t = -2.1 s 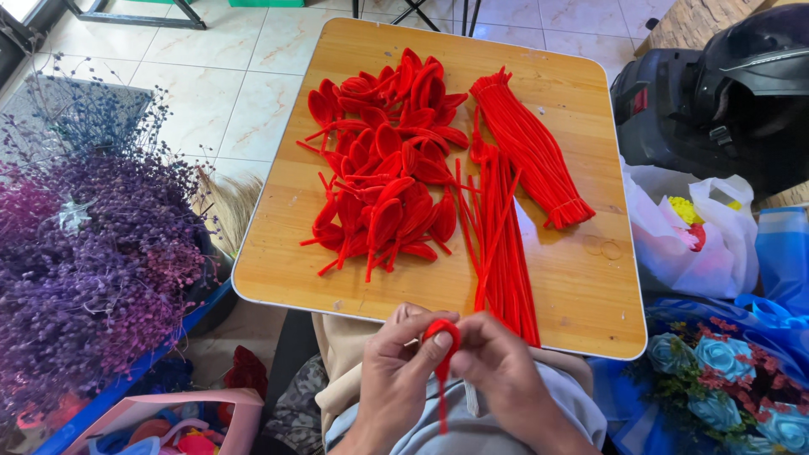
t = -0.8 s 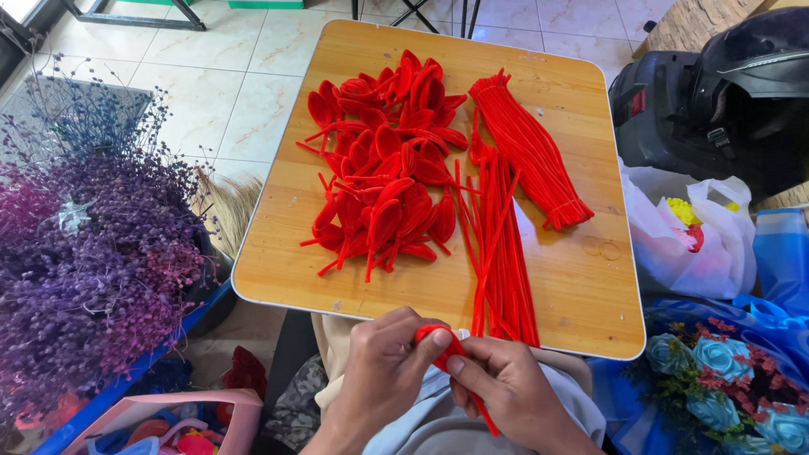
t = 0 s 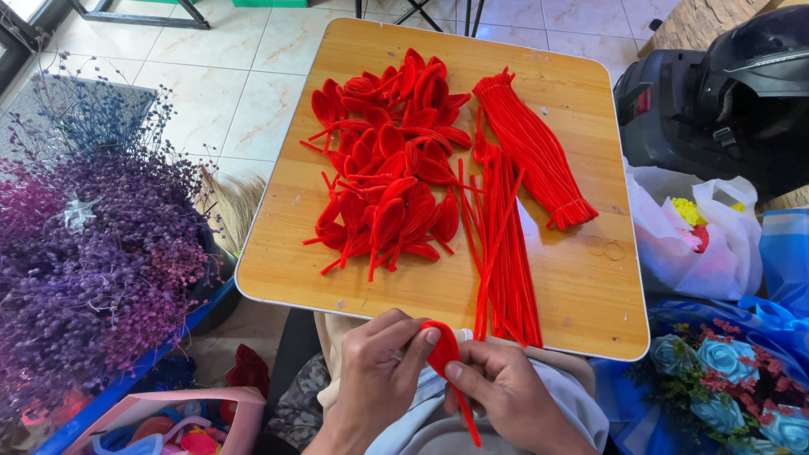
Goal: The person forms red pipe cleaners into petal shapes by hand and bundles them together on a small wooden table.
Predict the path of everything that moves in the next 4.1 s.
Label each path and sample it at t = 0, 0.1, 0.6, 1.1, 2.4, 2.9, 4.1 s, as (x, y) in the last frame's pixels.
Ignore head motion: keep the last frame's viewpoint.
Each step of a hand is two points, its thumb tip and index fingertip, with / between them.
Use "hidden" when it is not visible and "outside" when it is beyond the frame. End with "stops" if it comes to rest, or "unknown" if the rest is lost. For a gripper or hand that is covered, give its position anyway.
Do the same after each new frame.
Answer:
red pipe cleaner petal: (444, 354) (444, 355) (445, 343) (374, 260) hidden hidden hidden
red pipe cleaner: (499, 240) (499, 240) (499, 240) (495, 267) (416, 353) (444, 359) (459, 369)
left hand: (431, 328)/(435, 332) (433, 332)/(437, 330) (439, 334)/(429, 302) (367, 250)/(357, 256) (371, 302)/(385, 282) (363, 291)/(384, 289) (456, 344)/(463, 352)
right hand: (445, 367)/(445, 384) (445, 369)/(452, 393) (452, 358)/(453, 377) (499, 300)/(497, 285) (458, 429)/(452, 429) (512, 421)/(498, 408) (472, 382)/(462, 358)

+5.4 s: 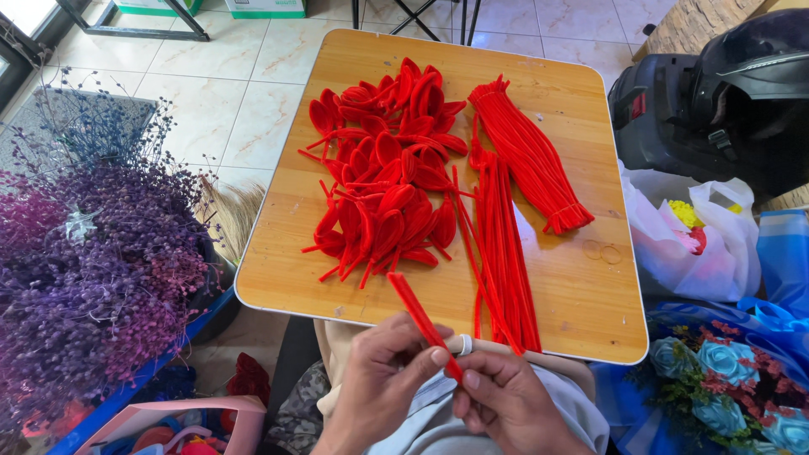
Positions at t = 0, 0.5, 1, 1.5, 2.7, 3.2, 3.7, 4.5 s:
red pipe cleaner: (425, 326) (432, 332) (463, 368) (459, 355) (439, 349) (439, 346) (438, 346) (395, 331)
red pipe cleaner: (482, 270) (482, 270) (482, 270) (482, 270) (482, 270) (482, 270) (482, 270) (518, 313)
left hand: (451, 350)/(454, 342) (455, 353)/(437, 383) (468, 392)/(438, 412) (456, 369)/(456, 382) (441, 346)/(464, 338) (443, 341)/(461, 343) (434, 335)/(448, 342) (383, 312)/(399, 322)
right hand: (463, 376)/(449, 373) (449, 386)/(447, 408) (456, 344)/(479, 370) (477, 335)/(474, 344) (445, 368)/(427, 389) (447, 368)/(433, 373) (448, 365)/(444, 382) (517, 288)/(507, 282)

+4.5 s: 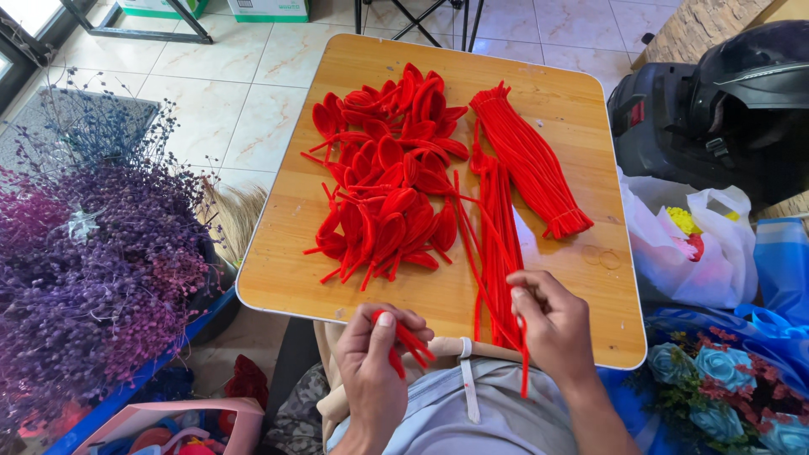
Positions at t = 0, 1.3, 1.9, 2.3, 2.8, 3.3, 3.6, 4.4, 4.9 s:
red pipe cleaner: (397, 334) (406, 338) (420, 350) (402, 340) (392, 335) (392, 335) (414, 340) (429, 366) (405, 342)
red pipe cleaner: (521, 316) (461, 403) (465, 398) (452, 374) (436, 353) (431, 347) (430, 322) (466, 354) (448, 351)
left hand: (386, 315)/(402, 325) (436, 339)/(438, 335) (452, 347)/(450, 371) (431, 334)/(438, 337) (421, 327)/(430, 333) (420, 324)/(429, 332) (444, 341)/(449, 331) (464, 369)/(431, 392) (442, 336)/(433, 366)
right hand: (519, 293)/(508, 286) (483, 372)/(494, 330) (458, 378)/(452, 357) (469, 364)/(438, 376) (472, 385)/(448, 409) (467, 390)/(453, 398) (468, 372)/(451, 378) (489, 345)/(488, 346) (454, 368)/(446, 365)

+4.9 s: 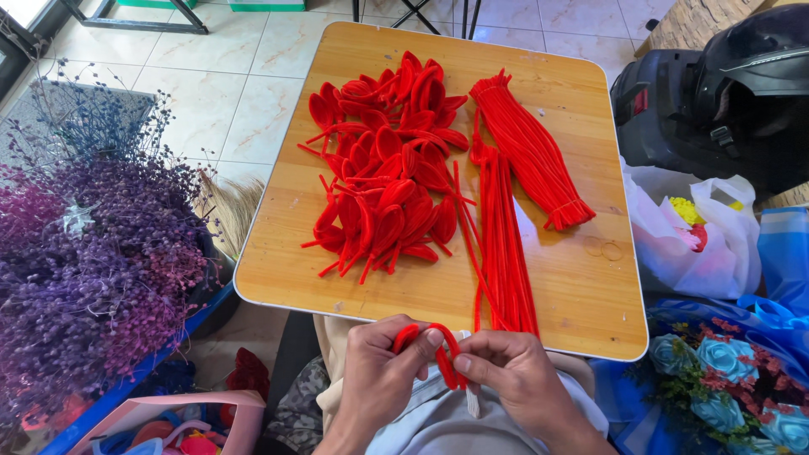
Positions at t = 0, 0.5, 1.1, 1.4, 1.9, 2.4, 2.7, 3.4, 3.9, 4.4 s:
red pipe cleaner: (404, 336) (407, 337) (409, 334) (418, 327) (455, 337) (445, 340) (445, 355) (433, 345) (416, 328) (429, 341)
red pipe cleaner: (446, 346) (449, 338) (451, 346) (480, 336) (461, 345) (454, 339) hidden hidden hidden hidden
red pipe cleaner: hidden hidden hidden hidden hidden hidden hidden (472, 235) (510, 364) (398, 337)
left hand: (441, 330)/(433, 359) (443, 332)/(450, 329) (440, 329)/(453, 315) (418, 328)/(428, 323) (449, 343)/(453, 323) (441, 336)/(448, 319) (446, 334)/(448, 328) (426, 319)/(423, 313) (399, 302)/(398, 293) (406, 311)/(409, 304)
right hand: (454, 362)/(446, 358) (452, 358)/(448, 382) (457, 360)/(445, 376) (484, 343)/(476, 344) (464, 353)/(460, 348) (458, 356)/(463, 342) (454, 362)/(453, 342) (486, 262)/(482, 254) (511, 341)/(507, 332) (455, 354)/(468, 349)

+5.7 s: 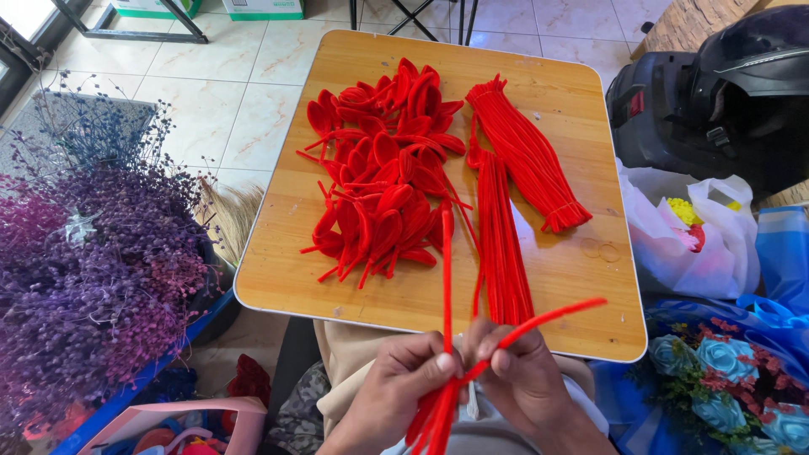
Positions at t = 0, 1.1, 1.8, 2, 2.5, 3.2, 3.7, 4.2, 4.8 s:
red pipe cleaner: (436, 411) hidden hidden hidden hidden hidden (442, 373) (422, 348) (439, 356)
red pipe cleaner: (460, 377) (502, 334) (495, 378) (489, 393) (477, 335) (466, 351) (429, 336) (391, 316) (417, 321)
left hand: (454, 356)/(451, 381) (469, 365)/(481, 394) (467, 384)/(455, 423) (468, 402)/(455, 429) (454, 357)/(450, 366) (464, 366)/(453, 374) (438, 347)/(436, 362) (403, 322)/(408, 326) (433, 347)/(437, 354)
right hand: (497, 361)/(481, 357) (520, 337)/(500, 342) (482, 398)/(458, 387) (484, 405)/(467, 397) (465, 343)/(489, 363) (460, 359)/(474, 369) (487, 326)/(487, 324) (469, 374)/(464, 364) (448, 356)/(436, 328)

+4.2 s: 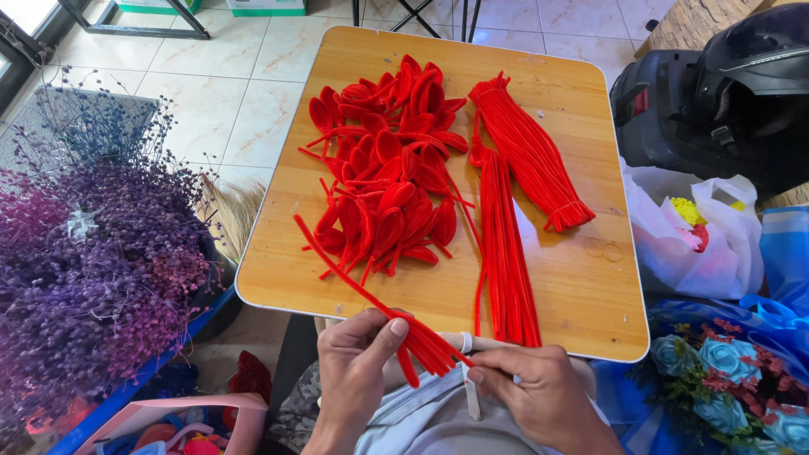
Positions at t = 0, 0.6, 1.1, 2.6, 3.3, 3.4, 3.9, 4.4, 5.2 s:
red pipe cleaner: (423, 348) (440, 356) (453, 351) (456, 361) (450, 351) (451, 348) (453, 347) (452, 333) (452, 348)
red pipe cleaner: (392, 316) (418, 321) (435, 336) (416, 328) (427, 310) (428, 309) (411, 317) (409, 303) hidden
left hand: (404, 322)/(409, 326) (434, 347)/(438, 354) (446, 357)/(450, 356) (436, 361)/(436, 356) (441, 332)/(439, 333) (440, 328)/(439, 334) (445, 330)/(441, 352) (416, 314)/(417, 321) (451, 354)/(447, 353)
right hand: (470, 374)/(465, 364) (449, 357)/(437, 328) (466, 351)/(471, 358) (463, 374)/(468, 396) (441, 362)/(426, 373) (439, 362)/(428, 371) (445, 362)/(437, 380) (458, 352)/(468, 383) (455, 367)/(429, 358)

